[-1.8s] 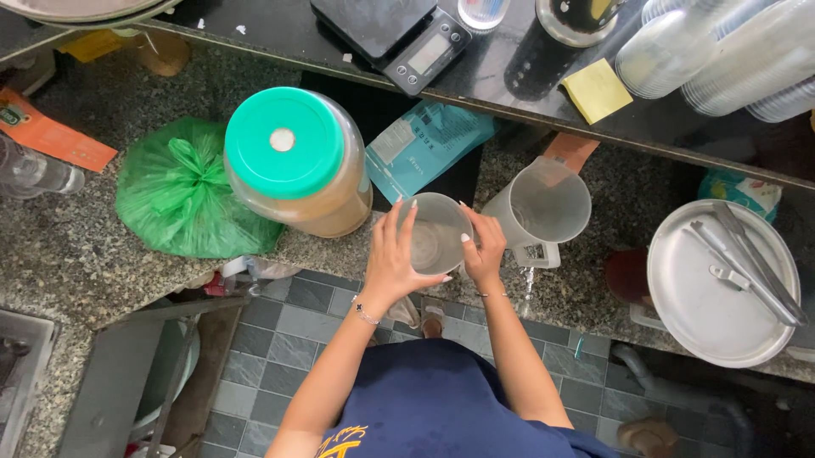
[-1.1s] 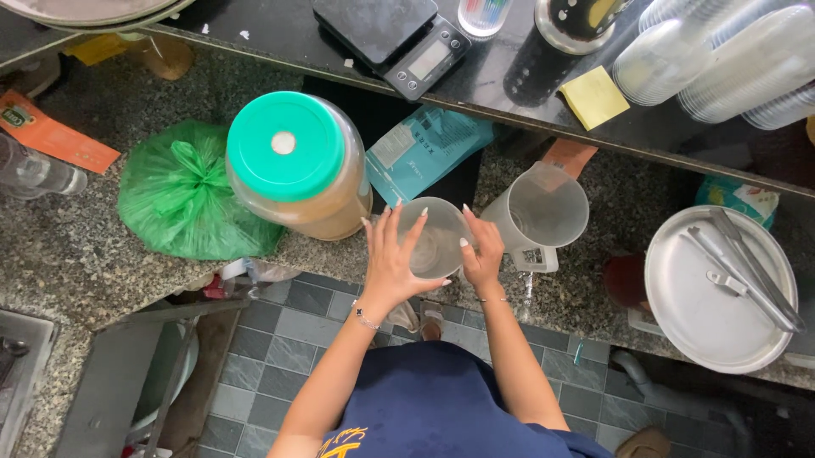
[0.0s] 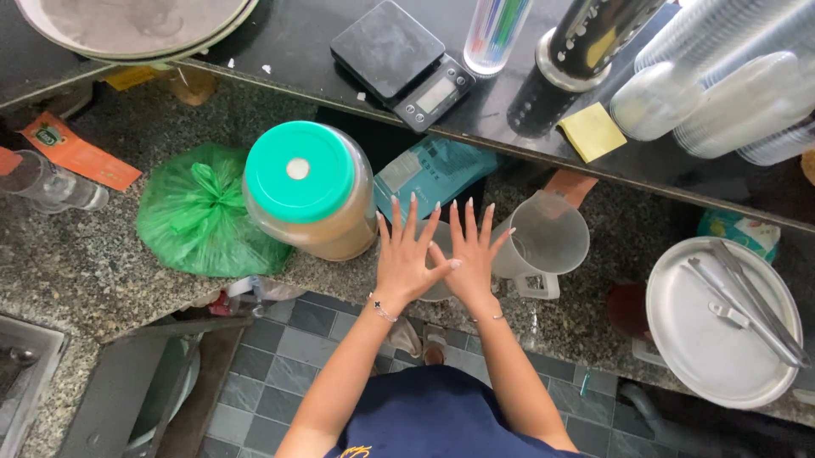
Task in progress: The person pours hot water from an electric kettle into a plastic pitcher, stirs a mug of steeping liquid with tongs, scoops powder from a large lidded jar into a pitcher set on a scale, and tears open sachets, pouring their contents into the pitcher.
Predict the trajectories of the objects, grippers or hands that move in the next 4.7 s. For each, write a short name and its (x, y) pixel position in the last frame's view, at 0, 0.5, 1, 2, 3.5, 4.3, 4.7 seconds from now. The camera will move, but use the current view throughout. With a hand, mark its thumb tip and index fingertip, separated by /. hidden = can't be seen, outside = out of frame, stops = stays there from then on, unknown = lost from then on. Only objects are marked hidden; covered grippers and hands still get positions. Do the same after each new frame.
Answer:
translucent plastic pitcher: (436, 262) (436, 262) (436, 262) (436, 262) (419, 292) (422, 285) (427, 279)
left hand: (459, 262)/(436, 204) (449, 253)/(417, 201) (451, 255)/(422, 199) (448, 250)/(429, 202) (298, 361)/(309, 345) (413, 328)/(396, 286) (419, 320)/(398, 288)
right hand: (428, 245)/(454, 205) (436, 242)/(458, 205) (429, 244)/(456, 203) (429, 242)/(443, 210) (435, 260)/(426, 239) (530, 287)/(578, 274) (545, 284)/(553, 287)

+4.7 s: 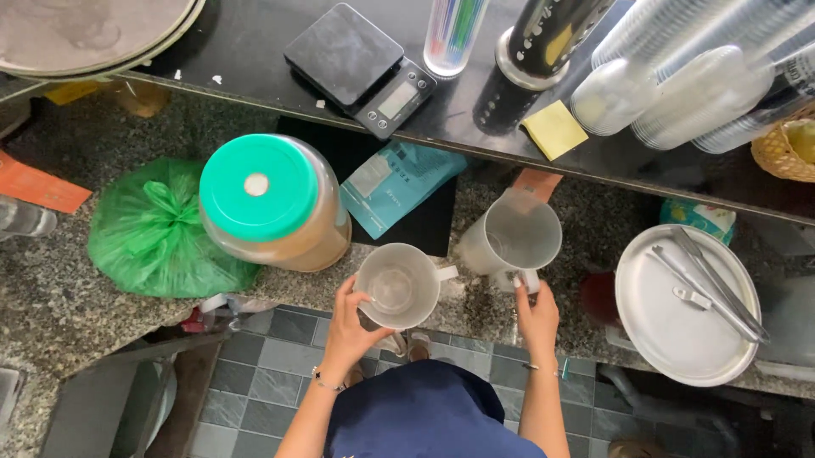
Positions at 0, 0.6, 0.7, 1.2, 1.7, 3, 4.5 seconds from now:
translucent plastic pitcher: (397, 286) (399, 282) (388, 280) (377, 280) (369, 288) (324, 317) (434, 242)
translucent plastic pitcher with spout: (514, 235) (514, 221) (525, 216) (493, 234) (593, 233) (580, 223) (580, 223)
black digital scale: (359, 69) (359, 69) (359, 69) (359, 69) (359, 69) (388, 158) (459, 297)
left hand: (392, 329)/(367, 298) (400, 327)/(372, 303) (396, 326)/(367, 306) (387, 326)/(358, 313) (374, 330)/(349, 322) (312, 362)/(294, 353) (420, 283)/(405, 266)
right hand: (516, 283)/(524, 285) (527, 267)/(535, 264) (536, 266)/(543, 263) (523, 275)/(529, 266) (554, 264)/(569, 262) (391, 229)/(437, 151) (471, 321)/(489, 308)

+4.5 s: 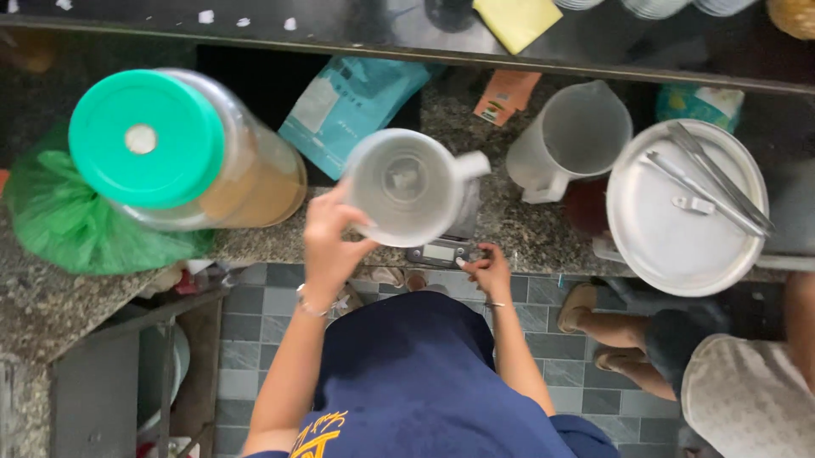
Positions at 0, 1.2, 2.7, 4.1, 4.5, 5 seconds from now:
translucent plastic pitcher: (404, 187) (474, 199) stops
large clear jar of powder: (204, 159) (204, 159) (231, 222) (269, 223) (232, 215) (188, 242)
teal round jar lid: (145, 139) (145, 139) (218, 206) (207, 226) (237, 118) (269, 0)
left hand: (387, 240)/(365, 224) (270, 203)/(206, 180) (289, 234)/(203, 136) (310, 275)/(250, 260) (286, 286)/(186, 274) (104, 332)/(75, 286)
right hand: (461, 263)/(479, 246) (464, 262)/(482, 251) (346, 259)/(354, 219) (220, 301)/(120, 265) unknown

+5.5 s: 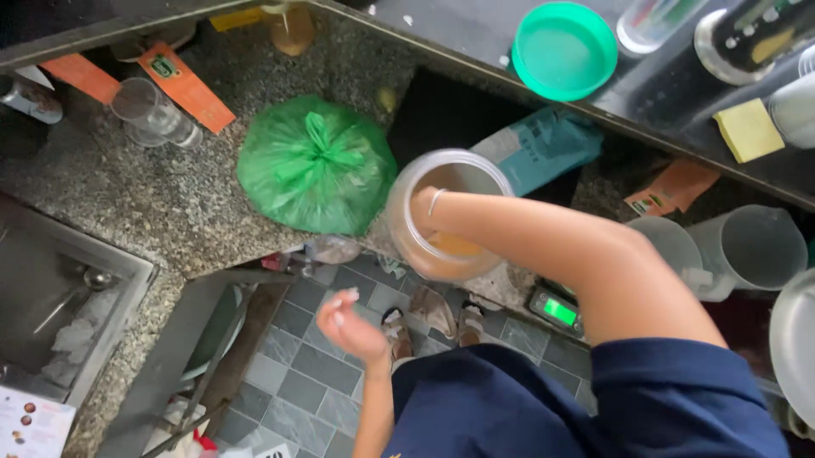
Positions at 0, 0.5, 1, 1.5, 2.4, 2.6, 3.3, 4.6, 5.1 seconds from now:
large clear jar of powder: (450, 216) (450, 216) (456, 208) (453, 207) (459, 207) (469, 203) (470, 201) (432, 166) (431, 180)
small plastic scoop cup: hidden hidden hidden (434, 220) (671, 207) (726, 226) (699, 228) hidden (414, 217)
left hand: (338, 315)/(336, 303) (374, 303)/(358, 279) (460, 288)/(406, 254) (441, 285)/(402, 249) (455, 286)/(401, 256) (464, 285)/(413, 252) (459, 280)/(398, 240) (411, 204)/(400, 169) (396, 205)/(394, 173)
right hand: (433, 232)/(428, 225) (436, 221)/(427, 216) (442, 246)/(434, 239) (439, 224)/(436, 219) (694, 231)/(675, 232) (727, 259)/(734, 253) (700, 259)/(710, 258) (411, 222)/(406, 221) (426, 225)/(429, 224)

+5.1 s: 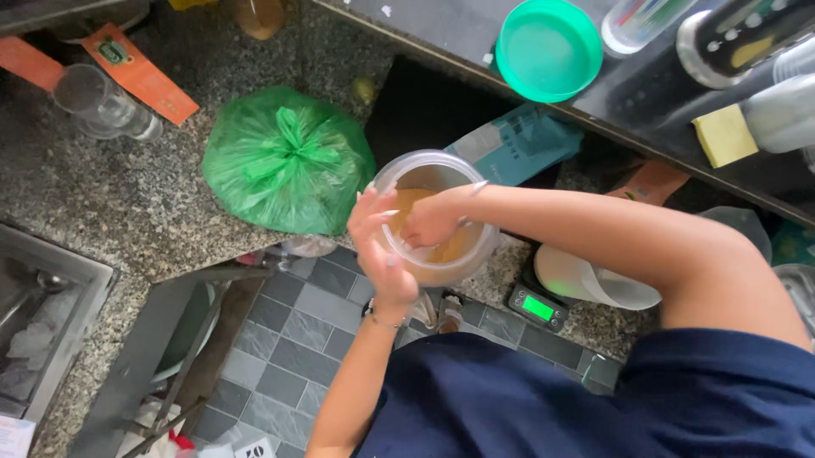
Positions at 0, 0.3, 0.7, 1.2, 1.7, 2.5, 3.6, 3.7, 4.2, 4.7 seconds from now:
large clear jar of powder: (432, 219) (437, 224) (436, 229) (449, 222) stops
small plastic scoop cup: (410, 239) (428, 228) (472, 197) (686, 274) (730, 265) (712, 265) (762, 260) (748, 257) (590, 262) (583, 257)
left hand: (395, 249)/(393, 211) (403, 249)/(419, 206) (422, 255)/(428, 206) (525, 307)/(532, 300) (532, 288)/(533, 279) (520, 286)/(523, 276) (424, 308)/(416, 296) (403, 309)/(393, 301) (363, 327)/(358, 320) (337, 364)/(329, 358)
right hand: (422, 245)/(425, 243) (454, 226)/(463, 223) (536, 216)/(520, 240) (698, 307)/(713, 317) (777, 304)/(753, 313) (712, 295)/(726, 306) outside/(798, 318) (813, 295)/(789, 313) (609, 266)/(621, 273) (591, 253)/(592, 262)

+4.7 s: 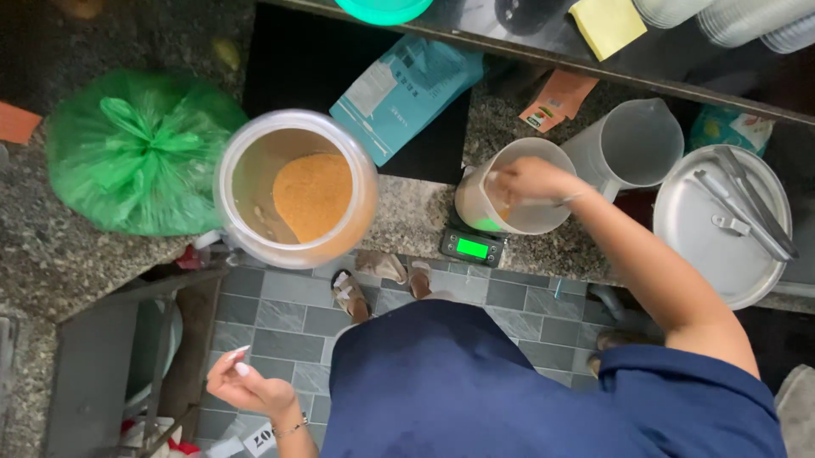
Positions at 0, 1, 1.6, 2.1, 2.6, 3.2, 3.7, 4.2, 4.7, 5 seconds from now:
large clear jar of powder: (297, 190) (297, 190) (297, 190) (297, 190) (297, 190) (311, 192) (319, 187) (328, 175) (323, 183) (328, 178)
teal round jar lid: (383, 8) (383, 8) (383, 8) (383, 8) outside (270, 186) (286, 184) (294, 176) (310, 163) (321, 156)
small plastic scoop cup: (502, 188) (652, 182) (555, 136) (312, 207) (312, 207) hidden hidden hidden hidden hidden
left hand: (239, 364)/(231, 360) (265, 306)/(243, 300) (232, 282)/(193, 260) (198, 259)/(173, 222) (237, 278)/(211, 254) (322, 241)/(204, 199) (352, 236)/(203, 213) (365, 239)/(226, 207) (251, 231)/(231, 212) (262, 221)/(253, 195)
right hand: (497, 183)/(502, 192) (712, 202)/(685, 225) (630, 163)/(597, 180) (329, 140)/(335, 122) (419, 47)/(421, 1) (258, 191)/(208, 117) (291, 232)/(288, 130) (276, 238)/(207, 135) (378, 142)/(368, 114) (405, 164)/(377, 147)

